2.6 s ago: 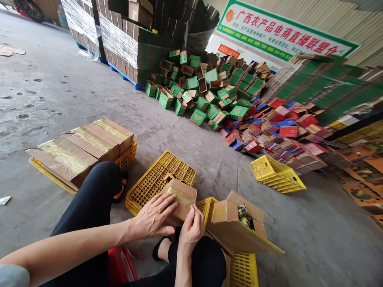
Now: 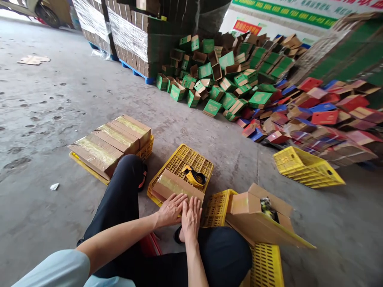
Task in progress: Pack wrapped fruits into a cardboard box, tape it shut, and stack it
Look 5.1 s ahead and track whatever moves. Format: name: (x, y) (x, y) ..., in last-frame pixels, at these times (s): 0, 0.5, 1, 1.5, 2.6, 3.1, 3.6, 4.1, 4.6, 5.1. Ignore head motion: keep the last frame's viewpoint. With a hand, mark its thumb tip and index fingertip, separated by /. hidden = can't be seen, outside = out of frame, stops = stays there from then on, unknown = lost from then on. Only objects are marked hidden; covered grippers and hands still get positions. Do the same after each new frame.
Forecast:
left hand: (185, 218)/(190, 200) (173, 202)/(172, 187) (163, 187)/(162, 180) (159, 178)/(161, 176) (170, 195)/(168, 181) (191, 214)/(192, 197) (199, 224)/(201, 201) (170, 190)/(168, 175) stops
right hand: (184, 204)/(189, 197) (181, 203)/(189, 196) (169, 202)/(179, 193) (157, 186)/(159, 176) (194, 202)/(206, 202) (199, 204)/(203, 202) (198, 203)/(201, 198) (199, 202)/(202, 200) (197, 202)/(204, 200) (165, 195)/(170, 184)

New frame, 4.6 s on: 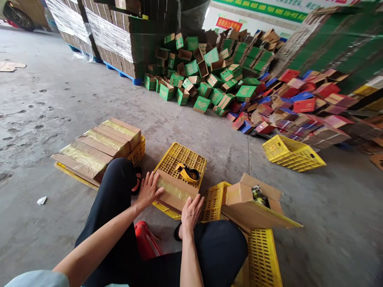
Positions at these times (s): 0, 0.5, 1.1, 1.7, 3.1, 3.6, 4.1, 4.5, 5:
left hand: (163, 187)/(158, 174) (164, 188)/(160, 175) (165, 194)/(164, 180) (170, 212)/(173, 189) (161, 200)/(158, 182) (165, 204)/(170, 193) (167, 203)/(173, 194) (166, 203)/(172, 195) (164, 201)/(170, 194)
right hand: (191, 198)/(199, 195) (159, 195)/(164, 183) (178, 201)/(184, 191) (168, 206)/(173, 193) (177, 214)/(187, 204) (176, 207)/(177, 195) (173, 205)/(173, 195) (175, 206)/(176, 197) (181, 209)/(181, 201)

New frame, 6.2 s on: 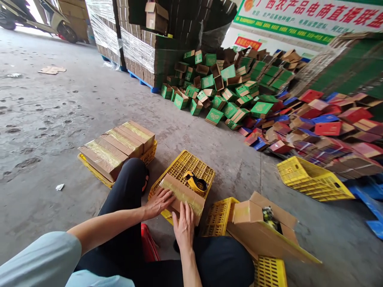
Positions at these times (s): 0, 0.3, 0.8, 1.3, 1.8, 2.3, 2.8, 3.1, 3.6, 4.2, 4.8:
left hand: (168, 203)/(177, 197) (167, 209)/(176, 197) (166, 211)/(175, 197) (168, 198)/(171, 189) (167, 195)/(171, 183) (166, 204)/(167, 188) (168, 205)/(171, 190) (172, 210)/(174, 192) (164, 215)/(172, 196) (164, 213)/(170, 196) (160, 213)/(169, 196)
right hand: (175, 213)/(181, 202) (172, 211)/(180, 198) (174, 212)/(178, 200) (169, 197)/(173, 190) (168, 191)/(168, 183) (178, 204)/(183, 195) (187, 211)/(193, 203) (190, 210)/(197, 203) (184, 217)/(191, 211) (168, 213)/(176, 200) (164, 211)/(172, 197)

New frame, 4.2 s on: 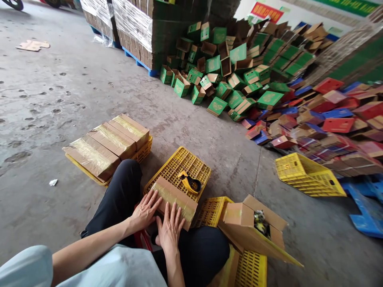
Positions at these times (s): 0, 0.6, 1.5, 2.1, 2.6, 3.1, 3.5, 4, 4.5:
small taped cardboard box: (174, 203) (173, 203) (174, 202) (174, 200) (175, 201) (174, 203) (172, 203) (168, 189) (187, 207)
left hand: (154, 216)/(161, 199) (150, 216)/(160, 199) (148, 211)/(158, 196) (152, 209)/(158, 192) (153, 201)/(157, 186) (152, 200)/(155, 184) (158, 198)/(154, 184) (170, 201)/(169, 176) (189, 244)/(201, 217)
right hand: (159, 216)/(167, 203) (154, 214)/(163, 200) (151, 210)/(160, 196) (159, 200)/(159, 189) (158, 190)/(154, 180) (158, 195)/(159, 185) (184, 215)/(195, 212) (186, 203)/(188, 201) unknown

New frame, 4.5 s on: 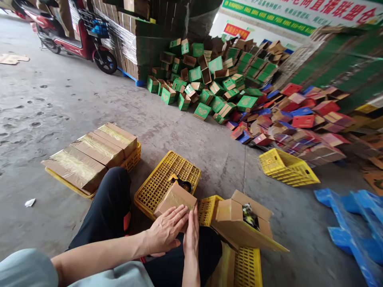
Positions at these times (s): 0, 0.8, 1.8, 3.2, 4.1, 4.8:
small taped cardboard box: (176, 206) (180, 207) (179, 205) (181, 208) (163, 206) (170, 211)
left hand: (179, 244)/(189, 215) (165, 229)/(176, 204) (168, 225)/(176, 197) (174, 235)/(182, 204) (172, 252)/(179, 208) (156, 208)/(154, 192)

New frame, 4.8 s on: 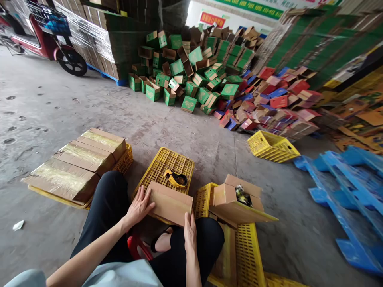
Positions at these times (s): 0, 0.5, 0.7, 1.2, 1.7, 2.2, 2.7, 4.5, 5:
small taped cardboard box: (169, 204) (168, 204) (163, 202) (164, 202) (162, 204) (163, 203) (162, 201) (166, 193) (165, 192)
left hand: (155, 204)/(151, 189) (154, 200)/(149, 188) (149, 202)/(144, 188) (154, 203)/(150, 188) (157, 211)/(163, 201) (153, 204)/(157, 192) (150, 204)/(148, 188) (152, 203)/(154, 191) (155, 204)/(155, 191)
right hand: (187, 212)/(189, 209) (188, 213)/(188, 207) (185, 209)/(184, 205) (176, 211)/(182, 202) (163, 211)/(165, 197) (153, 208)/(156, 196) (163, 211)/(170, 201) (156, 206)/(158, 196) unknown

